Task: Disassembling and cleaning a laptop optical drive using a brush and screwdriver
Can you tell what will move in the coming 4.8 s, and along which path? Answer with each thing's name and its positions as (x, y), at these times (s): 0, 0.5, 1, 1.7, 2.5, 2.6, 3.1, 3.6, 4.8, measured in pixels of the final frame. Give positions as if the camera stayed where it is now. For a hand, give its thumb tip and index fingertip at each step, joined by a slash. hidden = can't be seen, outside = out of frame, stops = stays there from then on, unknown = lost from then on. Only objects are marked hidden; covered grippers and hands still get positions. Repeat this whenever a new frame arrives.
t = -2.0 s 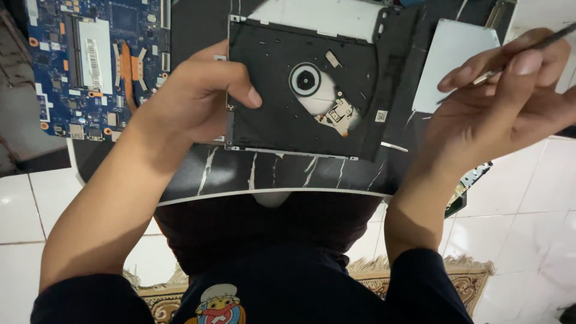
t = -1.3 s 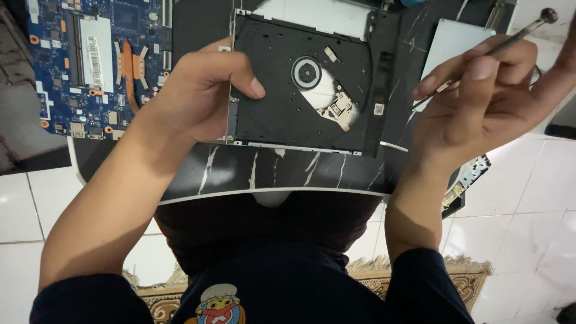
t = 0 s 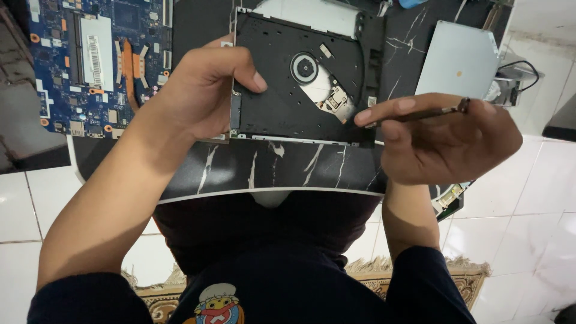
black laptop optical drive: (310, 75) (309, 74) (310, 74) (309, 73) (310, 76) (309, 75) (314, 74) (314, 73) (329, 76)
thin black precision screwdriver: (416, 116) (419, 116) (416, 120) (415, 116) (500, 42) (462, 43) (390, 134) (390, 135) (375, 151)
left hand: (256, 82)/(276, 64) (255, 80)/(273, 63) (255, 81)/(272, 63) (253, 79)/(268, 66) (244, 90)/(263, 69) (244, 90)/(264, 70) (257, 94)/(276, 60) (257, 86)/(278, 57) (268, 52)/(272, 37)
right hand: (394, 121)/(482, 112) (398, 123)/(488, 113) (396, 129)/(486, 119) (395, 121)/(477, 112) (488, 53)/(484, 51) (462, 60)/(443, 58) (371, 96)/(388, 109) (372, 95)/(386, 109) (372, 133)/(358, 98)

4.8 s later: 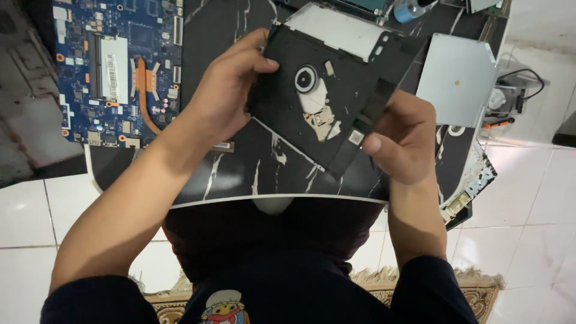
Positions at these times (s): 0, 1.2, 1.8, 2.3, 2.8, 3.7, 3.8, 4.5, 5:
black laptop optical drive: (327, 88) (325, 93) (323, 92) (324, 96) (325, 99) (324, 92) (324, 92) (324, 83) (328, 69)
thin black precision screwdriver: (371, 158) (367, 154) (368, 150) (366, 152) (362, 154) (371, 145) (371, 145) (371, 148) hidden
left hand: (270, 66)/(273, 53) (268, 69)/(278, 51) (269, 69)/(269, 56) (272, 73)/(271, 64) (275, 75)/(276, 67) (272, 69)/(277, 56) (271, 69)/(278, 55) (261, 60)/(272, 41) (271, 59)/(261, 41)
right hand: (367, 141)/(354, 108) (378, 122)/(362, 105) (377, 116)/(361, 103) (378, 116)/(362, 107) (379, 120)/(366, 101) (378, 114)/(368, 97) (377, 113)/(367, 97) (370, 118)/(366, 96) (371, 100)/(374, 81)

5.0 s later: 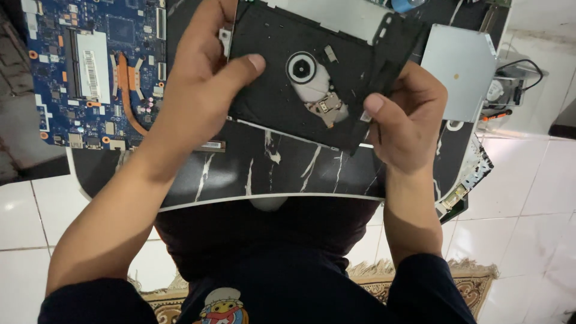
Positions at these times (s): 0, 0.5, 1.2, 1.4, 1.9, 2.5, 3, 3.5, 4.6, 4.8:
black laptop optical drive: (322, 67) (316, 63) (312, 67) (316, 64) (329, 52) (338, 56) (344, 55) (351, 56) (357, 29) (359, 30)
left hand: (260, 58)/(249, 38) (272, 79)/(252, 43) (271, 75)/(251, 49) (273, 72)/(248, 50) (274, 63)/(264, 38) (274, 62)/(268, 39) (273, 67)/(273, 44) (280, 107)/(281, 40) (279, 81)/(285, 38) (270, 66)/(274, 28)
right hand: (368, 100)/(371, 79) (370, 88)/(369, 65) (345, 104)/(361, 73) (347, 96)/(365, 69) (355, 87)/(376, 65) (355, 87)/(379, 66) (366, 86)/(382, 61) (380, 86)/(390, 52) (374, 92)/(402, 33) (353, 101)/(393, 28)

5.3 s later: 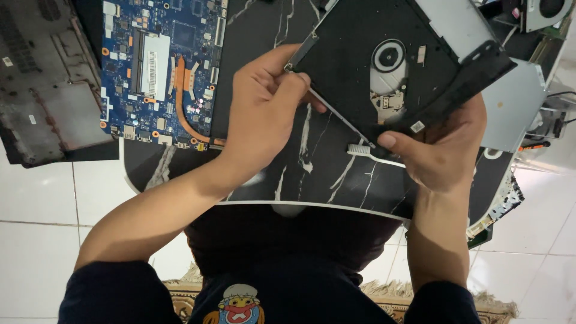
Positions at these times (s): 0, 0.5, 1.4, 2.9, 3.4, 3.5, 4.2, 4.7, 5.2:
black laptop optical drive: (400, 63) (391, 61) (436, 76) (377, 70) (369, 67) (369, 66) (366, 68) (372, 78) (380, 53)
thin black precision screwdriver: hidden hidden hidden (445, 146) (409, 164) (406, 164) (402, 162) (406, 131) (510, 103)
left hand: (305, 73)/(325, 50) (295, 71)/(319, 52) (324, 108)/(346, 72) (331, 97)/(331, 64) (328, 92)/(327, 45) (327, 90)/(327, 45) (326, 90)/(323, 45) (332, 90)/(342, 50) (317, 74)/(327, 48)
right hand: (382, 134)/(430, 63) (378, 136)/(424, 67) (431, 151)/(476, 70) (443, 143)/(489, 123) (404, 159)/(449, 161) (399, 158)/(442, 157) (393, 161)/(426, 158) (403, 130)/(429, 116) (515, 106)/(526, 79)

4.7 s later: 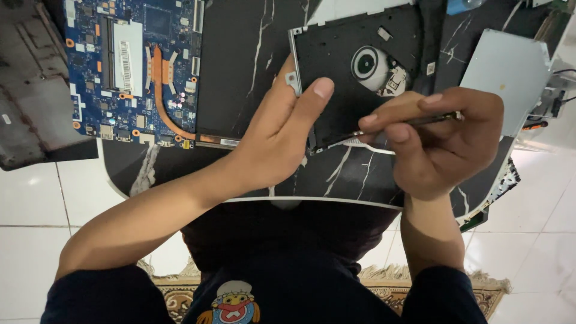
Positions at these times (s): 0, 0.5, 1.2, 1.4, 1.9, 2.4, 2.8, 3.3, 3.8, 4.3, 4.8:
black laptop optical drive: (367, 65) (376, 36) (347, 107) (359, 83) (351, 76) (351, 77) (365, 34) (372, 75) (346, 44) (329, 39) (324, 40)
thin black precision screwdriver: (405, 124) (520, 89) (464, 154) (456, 123) (447, 100) (446, 98) (476, 71) (509, 56) (517, 150) (428, 157) (421, 155)
left hand: (323, 80)/(333, 34) (306, 62)/(316, 31) (314, 59)/(322, 34) (301, 58)/(309, 31) (284, 56)/(308, 44) (281, 50)/(303, 39) (303, 49)/(302, 42) (336, 109)/(354, 50) (330, 89)/(311, 8) (327, 95)/(297, 16) (325, 91)/(294, 15)
right hand: (401, 123)/(430, 107) (527, 93)/(538, 61) (428, 119)/(408, 118) (414, 100)/(412, 99) (400, 93)/(408, 82) (406, 90)/(409, 78) (403, 64)/(436, 62) (461, 50)/(480, 80) outside/(531, 126) (430, 179)/(424, 142) (425, 178)/(418, 143)

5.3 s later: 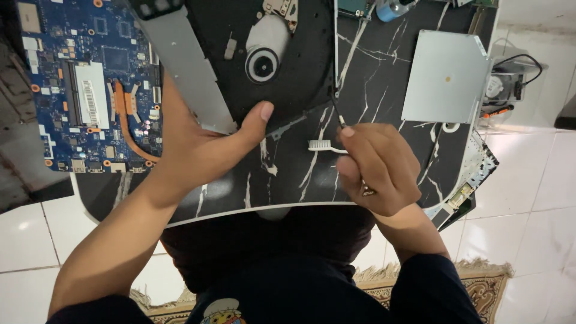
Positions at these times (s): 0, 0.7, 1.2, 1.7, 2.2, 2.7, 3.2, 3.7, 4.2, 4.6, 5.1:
black laptop optical drive: (250, 56) (248, 58) (241, 52) (237, 94) (226, 89) (233, 102) (238, 110) (244, 108) (238, 102) (237, 91) (253, 106)
thin black precision screwdriver: (349, 142) (345, 139) (366, 129) (306, 102) (312, 120) stops
silver metal drive cover plate: (445, 77) (445, 77) (445, 77) (445, 77) (445, 77) (447, 75) (481, 65) outside (471, 66) (434, 79) (433, 77)
left hand: (264, 102)/(217, 40) (267, 104)/(239, 52) (255, 93)/(200, 36) (210, 112)/(222, 73) (197, 106)/(194, 76) (206, 107)/(193, 87) (215, 95)/(184, 109) (213, 87)/(185, 114) (214, 98)/(193, 78) (211, 79)/(178, 59) (216, 137)/(200, 98)
right hand: (343, 162)/(347, 135) (338, 161)/(343, 132) (387, 139)/(360, 125) (301, 107)/(326, 119) (364, 107)/(372, 113) (450, 91)/(491, 78) (524, 74)/(538, 78) outside (516, 68)/(526, 69) (476, 72)/(477, 72) (477, 63)/(479, 68)

